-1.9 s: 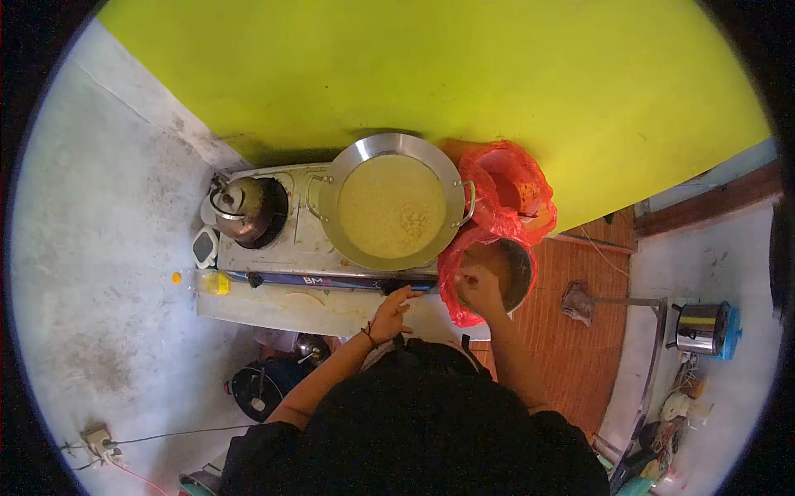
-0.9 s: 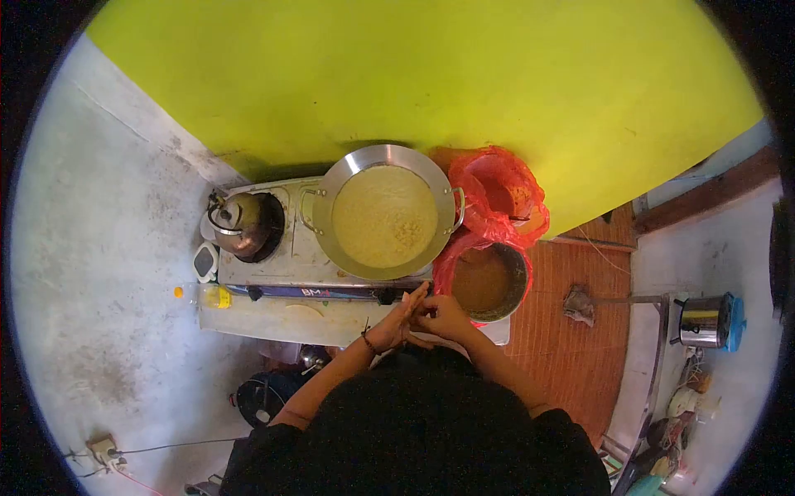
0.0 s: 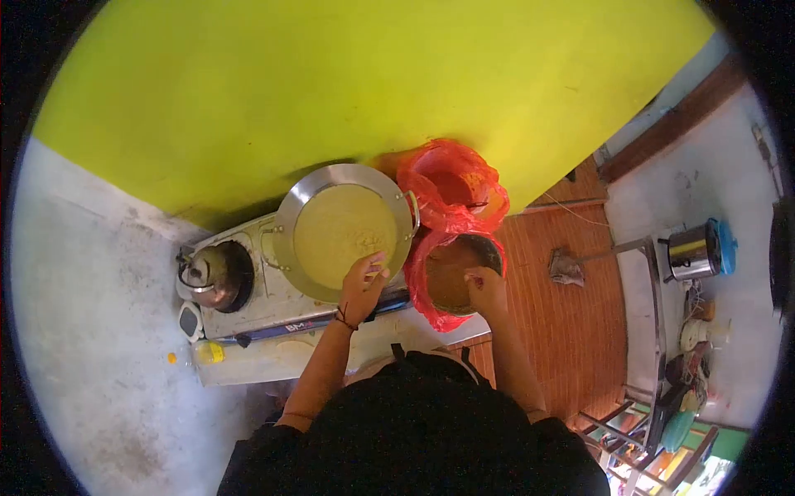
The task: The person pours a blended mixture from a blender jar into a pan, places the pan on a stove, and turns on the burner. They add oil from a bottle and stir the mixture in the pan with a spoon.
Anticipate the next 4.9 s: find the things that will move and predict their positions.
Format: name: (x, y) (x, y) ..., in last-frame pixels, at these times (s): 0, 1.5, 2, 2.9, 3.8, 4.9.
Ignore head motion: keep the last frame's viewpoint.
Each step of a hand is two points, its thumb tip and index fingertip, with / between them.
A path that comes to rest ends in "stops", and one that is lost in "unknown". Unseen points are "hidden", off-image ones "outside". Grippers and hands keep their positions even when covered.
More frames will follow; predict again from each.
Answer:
metal ladle with long handle: (477, 205) (476, 201) (465, 205) (464, 204) (462, 206) (468, 220)
left hand: (385, 273)/(382, 255) (388, 280)/(386, 266) (390, 288)/(389, 273) (391, 300)/(389, 286) (391, 297)/(391, 283) (393, 301)/(393, 289)
right hand: (468, 278)/(470, 271) (484, 226)/(485, 205) (484, 238)/(481, 222) (481, 246)/(479, 231) stops

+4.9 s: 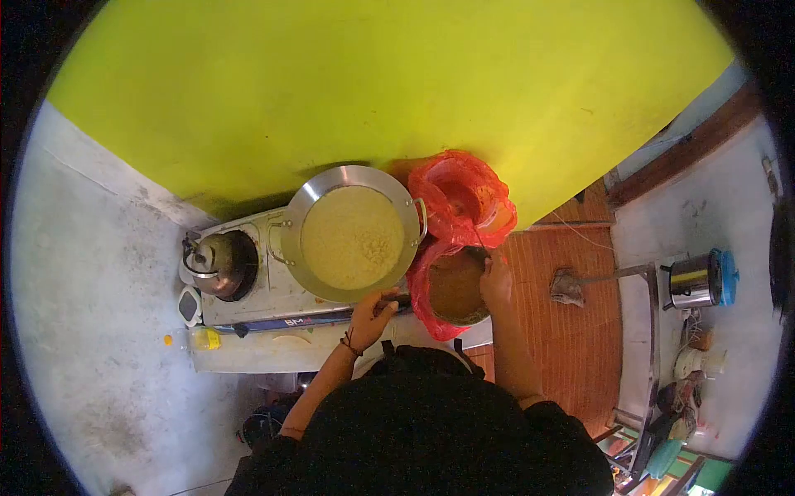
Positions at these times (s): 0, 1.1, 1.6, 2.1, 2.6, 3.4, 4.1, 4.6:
metal ladle with long handle: (475, 232) (478, 275) (469, 276) (471, 280) (462, 285) (459, 286) (450, 294) (452, 304)
left hand: (395, 305)/(395, 294) (398, 315)/(400, 300) (402, 316)/(402, 302) (412, 316)/(412, 302) (410, 318)/(410, 304) (406, 319)/(407, 306) (403, 315)/(403, 302) (425, 333)/(415, 320)
right hand: (488, 259)/(490, 246) (475, 286)/(479, 291) (463, 284)/(467, 287) (482, 291)/(482, 285) (483, 303)/(479, 295) (475, 304)/(472, 294) (461, 314)/(456, 304) (469, 327)/(459, 319)

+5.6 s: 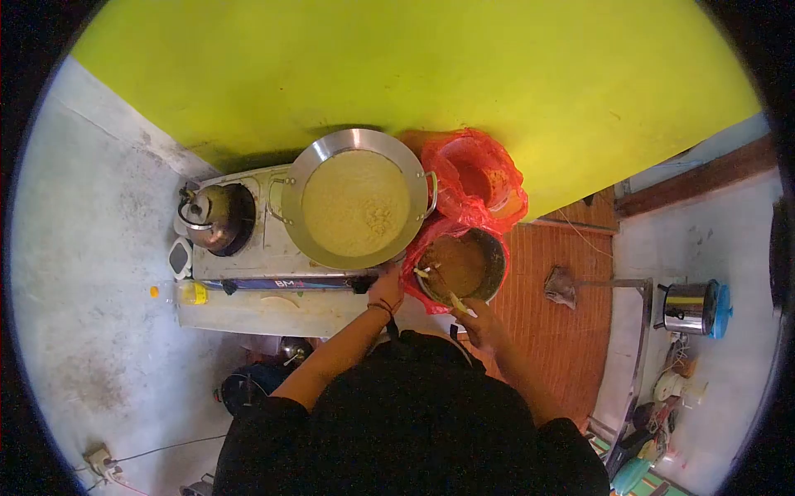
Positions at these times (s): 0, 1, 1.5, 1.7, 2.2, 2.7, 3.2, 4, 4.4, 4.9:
metal ladle with long handle: (445, 289) (445, 292) (446, 287) (447, 287) (454, 279) (448, 275) (473, 273) (365, 182) (331, 220) (342, 198)
left hand: (402, 283)/(395, 268) (414, 274)/(409, 272) (413, 292)/(407, 289) (414, 294)/(406, 294) (411, 301)/(403, 299) (378, 297)/(371, 297) (353, 290)/(346, 292) (317, 290)/(315, 294) (314, 284)/(312, 288) (322, 287)/(321, 290)
right hand: (461, 323)/(453, 306) (458, 323)/(451, 304) (456, 317)/(451, 301) (453, 316)/(449, 301) (462, 308)/(458, 295) (451, 300)/(450, 291) (515, 293)/(514, 286) (370, 201)/(369, 189) (359, 249)/(349, 234) (363, 223)/(351, 207)

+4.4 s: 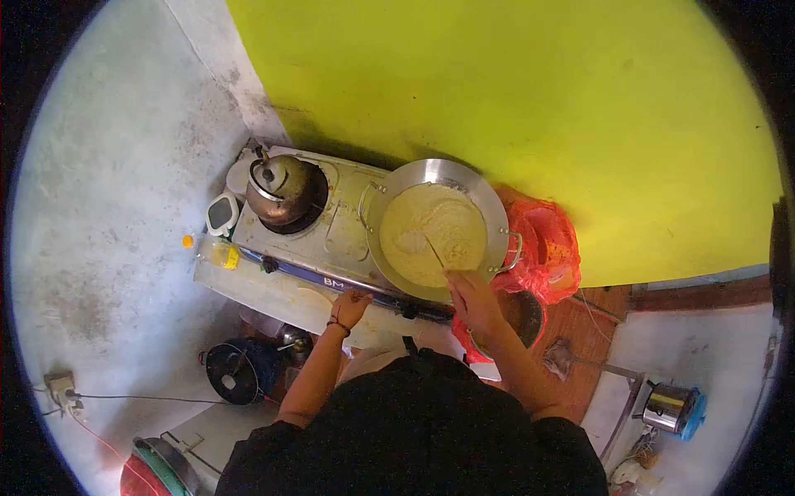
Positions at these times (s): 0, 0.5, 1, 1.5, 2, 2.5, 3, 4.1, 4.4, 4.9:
metal ladle with long handle: (434, 252) (442, 232) (456, 251) (474, 223) (430, 247) (450, 231) (454, 267) (477, 220) (427, 212) (423, 244)
left hand: (371, 297)/(364, 299) (374, 301)/(368, 302) (357, 302)/(360, 309) (367, 297)/(352, 277) (369, 298)/(349, 278) (373, 298)/(351, 277) (374, 302)/(352, 278) (408, 311)/(407, 319) stops
right hand: (452, 288)/(448, 272) (453, 261)/(448, 243) (458, 275)/(459, 263) (477, 244)/(478, 235) (447, 259)/(444, 253) (453, 262)/(451, 248) (464, 303)/(461, 290) (477, 241)/(478, 230) (437, 228)/(434, 216) (456, 275)/(440, 263)

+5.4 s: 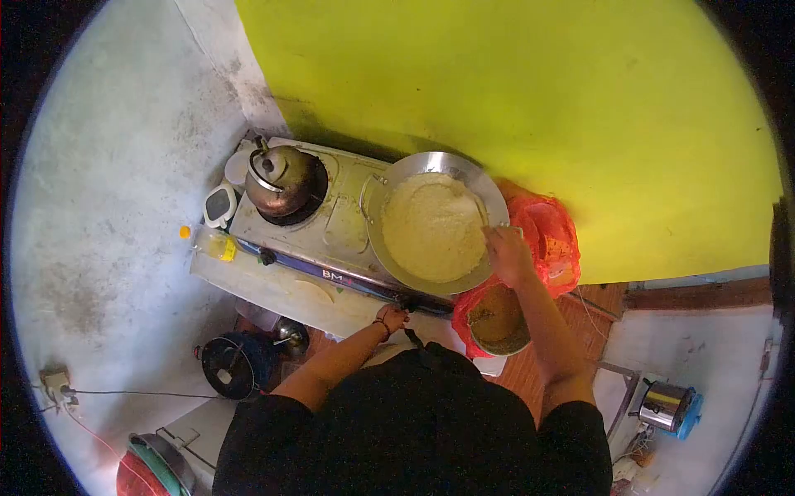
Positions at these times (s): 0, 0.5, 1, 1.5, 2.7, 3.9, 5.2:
metal ladle with long handle: (478, 211) (453, 264) (460, 230) (453, 253) (454, 246) (438, 261) (483, 238)
left hand: (408, 309)/(407, 313) (405, 308)/(404, 309) (407, 308)/(406, 311) (408, 310)/(406, 312) (409, 319)/(399, 317) (417, 316)/(408, 313) (423, 323)/(416, 321)
right hand: (489, 243)/(486, 228) (473, 277)/(469, 275) (470, 254)/(468, 242) (471, 272)/(469, 264) (458, 274)/(460, 261) (461, 298)/(450, 282) (491, 257)/(493, 253)

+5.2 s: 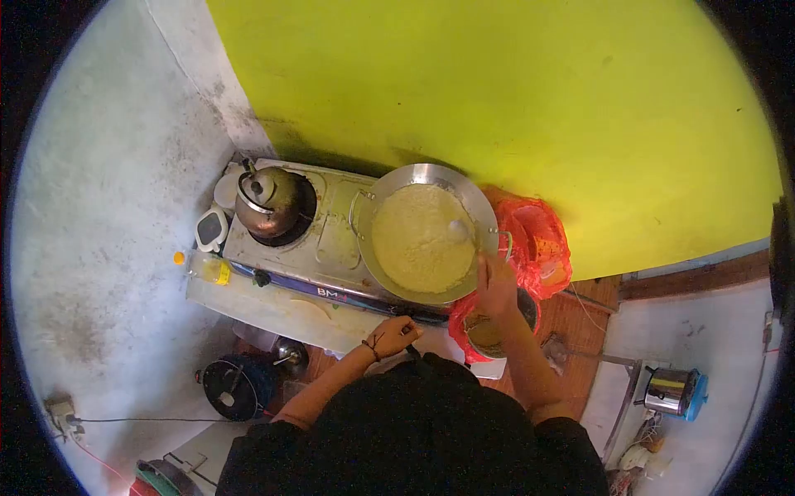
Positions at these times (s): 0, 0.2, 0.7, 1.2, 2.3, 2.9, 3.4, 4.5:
metal ladle with long handle: (472, 246) (467, 214) (404, 240) (414, 213) (473, 222) (479, 248) (463, 278) (511, 321)
left hand: (420, 333)/(412, 331) (420, 335)/(411, 331) (417, 334)/(408, 332) (419, 336)/(410, 334) (359, 242)/(354, 223) (356, 243)/(337, 220) (363, 268)/(344, 246) (517, 274)/(521, 260)
right hand: (482, 264)/(483, 259) (471, 224)/(474, 218) (425, 263)/(418, 253) (423, 236)/(421, 223) (485, 251)/(481, 238) (487, 277)/(486, 264) (468, 294)/(470, 285) (529, 280)/(524, 283)

